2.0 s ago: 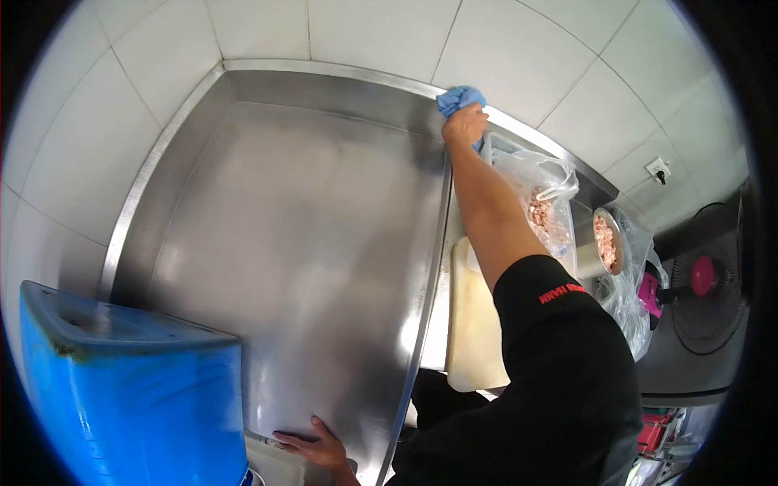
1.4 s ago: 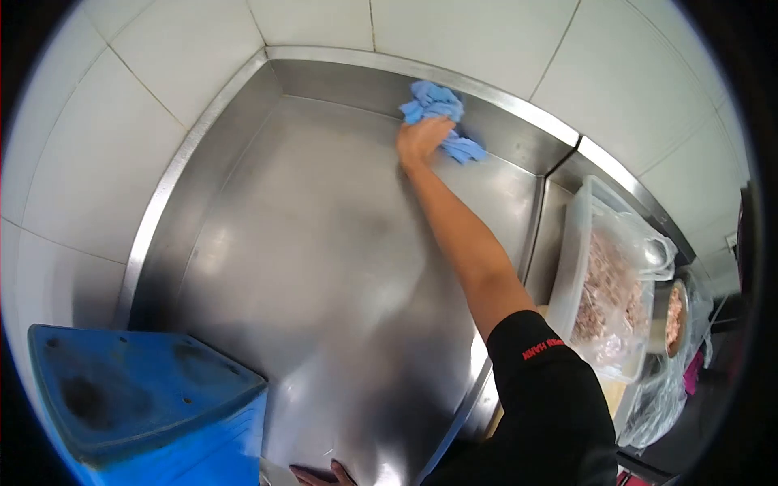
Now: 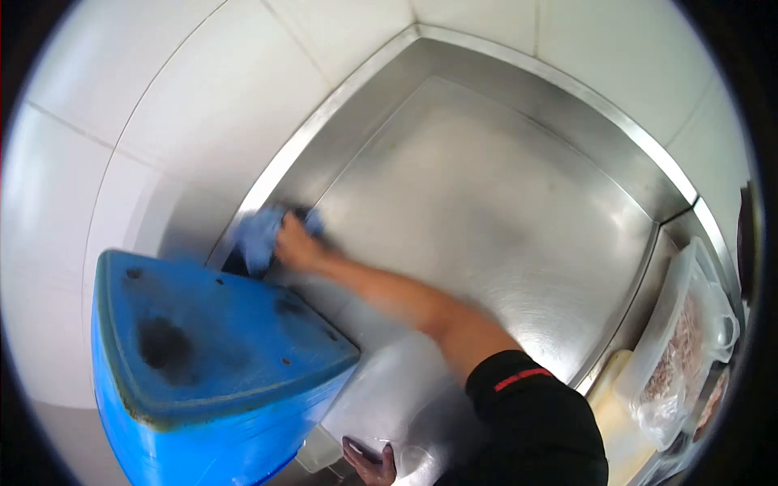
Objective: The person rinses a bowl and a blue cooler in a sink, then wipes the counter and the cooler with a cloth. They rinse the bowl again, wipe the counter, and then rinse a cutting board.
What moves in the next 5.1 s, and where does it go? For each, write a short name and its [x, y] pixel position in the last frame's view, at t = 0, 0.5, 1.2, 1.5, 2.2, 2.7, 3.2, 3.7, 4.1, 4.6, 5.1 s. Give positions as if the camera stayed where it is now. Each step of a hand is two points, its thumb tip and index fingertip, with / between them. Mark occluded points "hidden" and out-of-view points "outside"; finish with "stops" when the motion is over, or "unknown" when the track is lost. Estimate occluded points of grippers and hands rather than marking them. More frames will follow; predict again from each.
blue cloth: [265, 236] [415, 29] [391, 117] [322, 254] [576, 167] [425, 241] [374, 422] [337, 473] outside outside outside
blue cooler with hinged lid: [213, 371] [213, 371] [213, 371] [213, 371] [213, 371] [213, 371] [213, 371] [233, 379] [220, 380] [251, 415] [263, 430]
left hand: [390, 447]/[349, 441] [380, 452]/[362, 438] [390, 445]/[345, 437] [389, 451]/[347, 444] [387, 449]/[344, 442] [386, 452]/[345, 445] [292, 483]/[282, 475] outside/[213, 480] outside/[207, 483] outside outside
right hand: [276, 240]/[270, 226] [409, 37]/[415, 25] [391, 123]/[391, 119] [327, 241]/[314, 237] [535, 152]/[538, 139] [402, 267]/[385, 260] [364, 433]/[344, 428] [328, 472]/[335, 466] [350, 484]/[347, 475] outside outside

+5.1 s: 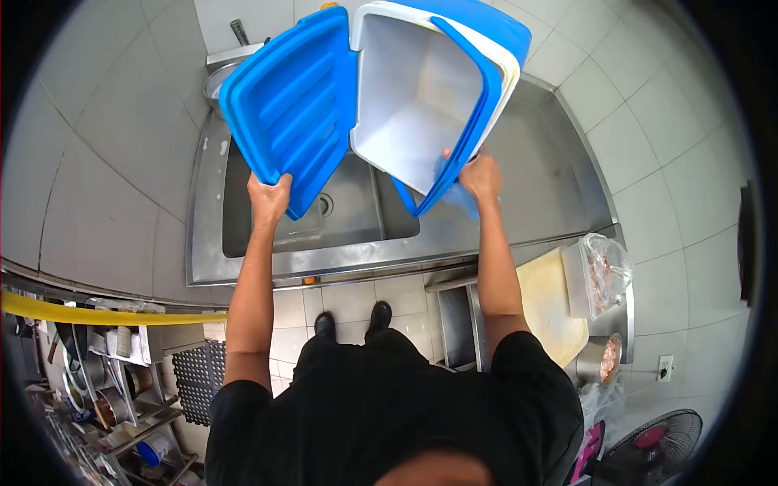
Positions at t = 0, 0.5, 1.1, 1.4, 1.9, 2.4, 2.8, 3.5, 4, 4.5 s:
blue cloth: [456, 188] [413, 201] [404, 202] [401, 190] [396, 191] [401, 201] [397, 187] [390, 189] [393, 208] [433, 190]
blue cooler with hinged lid: [407, 103] [383, 105] [374, 108] [387, 95] [376, 97] [377, 106] [376, 88] [384, 86] [398, 94] [496, 90]
left hand: [284, 176]/[275, 165] [277, 196]/[272, 190] [277, 193]/[272, 191] [279, 191]/[274, 182] [283, 191]/[279, 189] [284, 182]/[278, 176] [285, 186]/[282, 180] [286, 179]/[278, 166] [274, 185]/[264, 166] [421, 61]/[431, 24]
right hand: [452, 158]/[475, 148] [415, 161]/[450, 151] [405, 164]/[444, 155] [402, 168]/[443, 158] [401, 167]/[443, 158] [407, 165]/[445, 160] [406, 162]/[441, 155] [401, 165]/[422, 168] [406, 183]/[418, 190] [462, 159]/[453, 166]

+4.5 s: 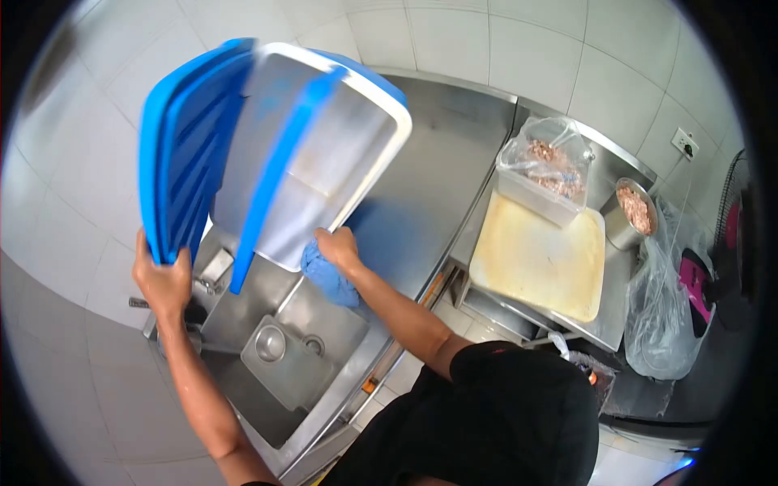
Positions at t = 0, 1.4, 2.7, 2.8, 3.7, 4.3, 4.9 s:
blue cloth: [328, 273] [413, 173] [280, 263] [271, 273] [225, 322] [237, 320] [255, 287]
blue cooler with hinged lid: [286, 158] [404, 96] [394, 92] stops
left hand: [174, 249]/[154, 223] [376, 92]/[361, 104] [230, 281]/[236, 281] [220, 279]/[227, 280] [224, 318]/[225, 315] [226, 319]/[224, 317] [229, 280]/[224, 272]
right hand: [321, 231]/[328, 239] [420, 139]/[423, 152] [266, 252]/[267, 250] [254, 264]/[257, 263] [204, 310]/[205, 308] [237, 327]/[239, 328] [250, 284]/[249, 290]

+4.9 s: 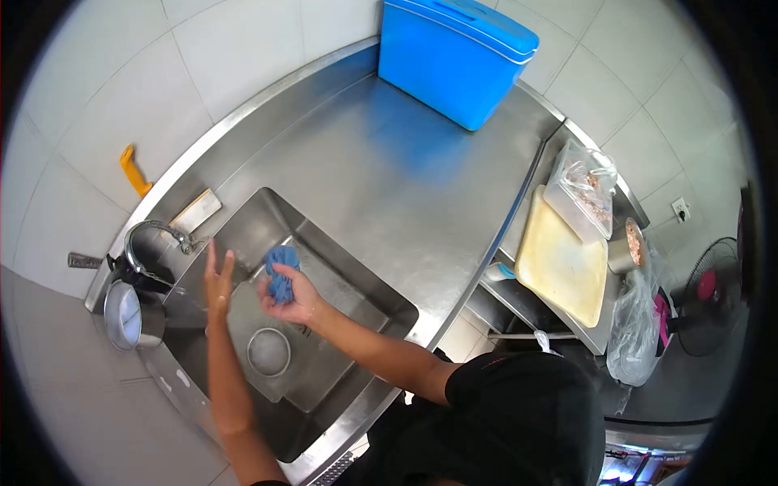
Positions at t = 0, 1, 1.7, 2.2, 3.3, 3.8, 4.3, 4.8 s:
blue cloth: [281, 273] [270, 301] [362, 48] [355, 67] [533, 231] [614, 308] [608, 315] [608, 315]
yellowed white cutting board: [560, 259] [560, 259] [560, 259] [560, 259] [560, 259] [560, 259] [558, 267] [544, 275]
left hand: [227, 255]/[216, 240] [265, 284]/[258, 281] [307, 392]/[293, 396] [296, 368]/[282, 372] [464, 283]/[465, 259] [518, 280]/[504, 275] [541, 273]/[536, 275] [519, 252]/[519, 259]
right hand: [272, 269]/[270, 277] [284, 324]/[286, 314] [348, 48]/[363, 49] [347, 76]/[356, 68] [542, 237]/[540, 223] [622, 303]/[628, 298] [611, 210]/[607, 219] [607, 209]/[603, 215]

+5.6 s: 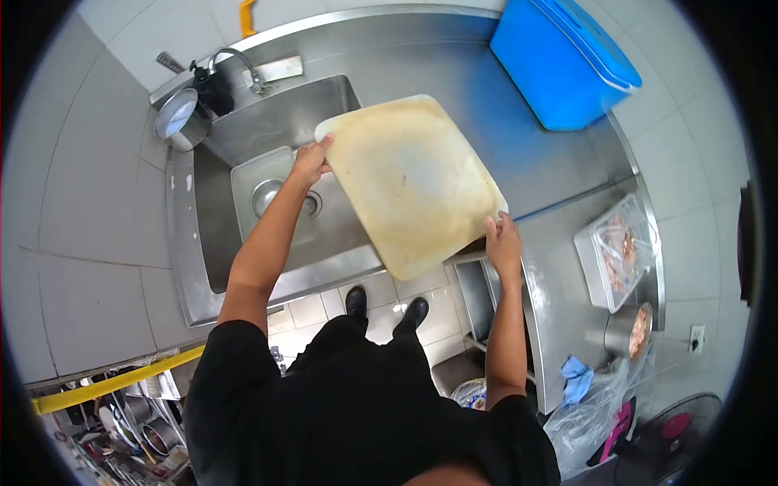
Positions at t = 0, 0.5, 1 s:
yellowed white cutting board: [410, 182] [400, 152] [400, 151]
left hand: [332, 134]/[336, 144] [279, 94]/[287, 101] [243, 104]/[252, 106]
right hand: [489, 221]/[500, 217] [442, 171]/[453, 159] [457, 151]/[470, 144]

